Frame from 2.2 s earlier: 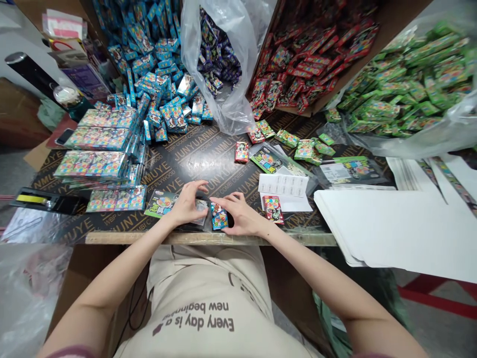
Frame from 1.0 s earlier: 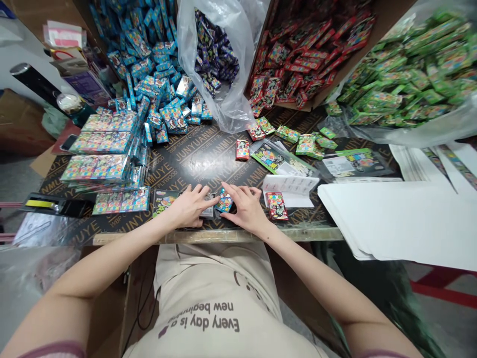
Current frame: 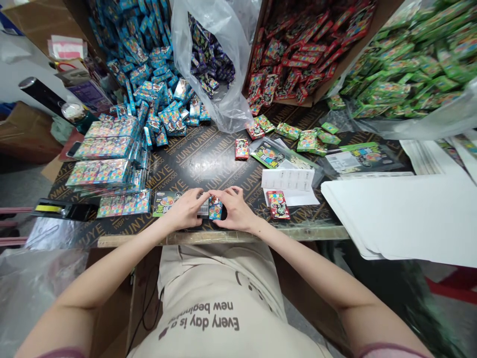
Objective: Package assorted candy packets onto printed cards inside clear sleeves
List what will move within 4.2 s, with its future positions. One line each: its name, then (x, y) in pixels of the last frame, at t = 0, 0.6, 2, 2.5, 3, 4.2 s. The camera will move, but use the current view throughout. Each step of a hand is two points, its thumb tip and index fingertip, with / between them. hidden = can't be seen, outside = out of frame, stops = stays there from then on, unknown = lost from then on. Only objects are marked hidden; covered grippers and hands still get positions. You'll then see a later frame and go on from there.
clear sleeve with printed card: (180, 205) (182, 203) (190, 176) (191, 176) (188, 180) (176, 212)
left hand: (199, 216)/(210, 194) (204, 217)/(205, 187) (217, 182)/(214, 162) (217, 181)/(213, 162) (215, 187)/(212, 164) (199, 218)/(197, 190)

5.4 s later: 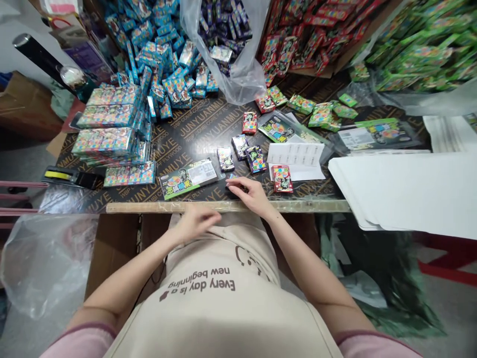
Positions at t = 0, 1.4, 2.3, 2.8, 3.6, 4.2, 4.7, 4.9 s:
clear sleeve with printed card: (189, 179) (191, 178) (200, 173) (193, 181) (191, 187) (186, 182) (188, 180) (190, 181)
purple candy packet: (235, 186) (233, 179) (231, 158) hidden hidden hidden hidden hidden
red candy packet: (250, 122) (250, 122) (250, 122) (233, 123) (232, 168) (225, 158) (222, 166) (222, 174)
left hand: (217, 215)/(219, 215) (216, 203)/(202, 152) (211, 187)/(200, 145) (211, 166)/(206, 155) (205, 190)/(204, 168) (193, 170)/(190, 166) (196, 168)/(195, 166) (200, 167)/(199, 166)
right hand: (229, 188)/(224, 184) (233, 194)/(236, 165) (232, 164)/(230, 143) (232, 135)/(240, 111) (231, 179)/(230, 154) (221, 178)/(219, 149) (223, 181)/(216, 156) (220, 189)/(213, 159)

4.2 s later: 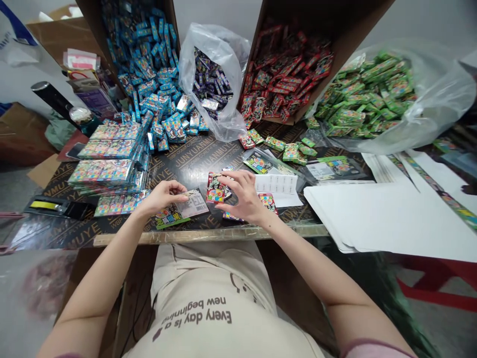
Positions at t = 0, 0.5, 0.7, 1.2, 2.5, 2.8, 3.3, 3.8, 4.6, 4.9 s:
clear sleeve with printed card: (181, 210) (183, 208) (186, 208) (188, 202) (188, 205) (190, 208) (189, 200) (205, 211) (204, 204) (203, 202)
red candy packet: (218, 188) (215, 194) (216, 200) hidden hidden hidden hidden hidden hidden hidden
green candy packet: (275, 143) (275, 143) (275, 143) hidden (222, 186) (219, 188) (217, 168) (198, 185) (201, 184) (201, 179)
left hand: (189, 199)/(186, 195) (192, 197)/(190, 195) (196, 196)/(194, 194) (196, 185)/(192, 187) (201, 205)/(191, 178) (195, 205)/(191, 195) (188, 190)/(186, 187) (194, 185)/(202, 184) (195, 184)/(195, 181) (195, 181)/(194, 181)
right hand: (215, 206)/(212, 181) (216, 209)/(210, 187) (214, 217)/(207, 189) (257, 147)/(263, 132) (225, 197)/(217, 176) (225, 197)/(215, 178) (219, 192)/(207, 157) (199, 174)/(203, 167) (207, 178)/(216, 169) (211, 177)/(212, 174)

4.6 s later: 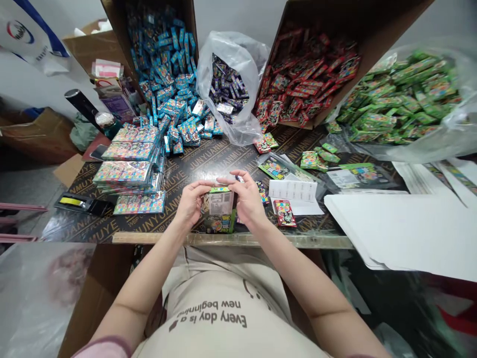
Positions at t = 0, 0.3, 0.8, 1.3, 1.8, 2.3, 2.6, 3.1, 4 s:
white sticker sheet: (292, 190) (292, 190) (292, 190) (292, 190) (284, 194) stops
left hand: (212, 189)/(212, 186) (213, 186)/(212, 186) (217, 188)/(214, 189) (221, 194)/(228, 192) (219, 193)/(227, 190) (219, 193)/(227, 191) (219, 193)/(227, 191) (220, 194)/(227, 192) (219, 192)/(217, 195)
right hand: (225, 184)/(233, 176) (229, 184)/(230, 181) (227, 184)/(227, 187) (280, 184)/(282, 171) (283, 189)/(286, 187) (280, 189)/(282, 189) (282, 189)/(281, 188) (280, 189)/(279, 188) (276, 173)/(277, 175)

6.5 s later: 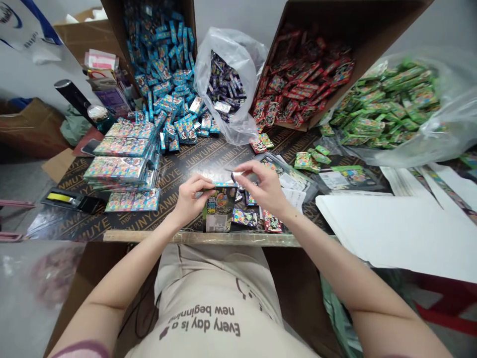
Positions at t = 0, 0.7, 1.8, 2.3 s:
clear sleeve with printed card: (219, 207) (217, 209) (130, 203) (125, 203)
left hand: (214, 190)/(215, 190) (221, 193)/(208, 194) (158, 212)/(151, 199) (151, 213)/(140, 201)
right hand: (235, 176)/(234, 174) (216, 188)/(224, 187) (208, 216)/(207, 212) (207, 217)/(207, 212)

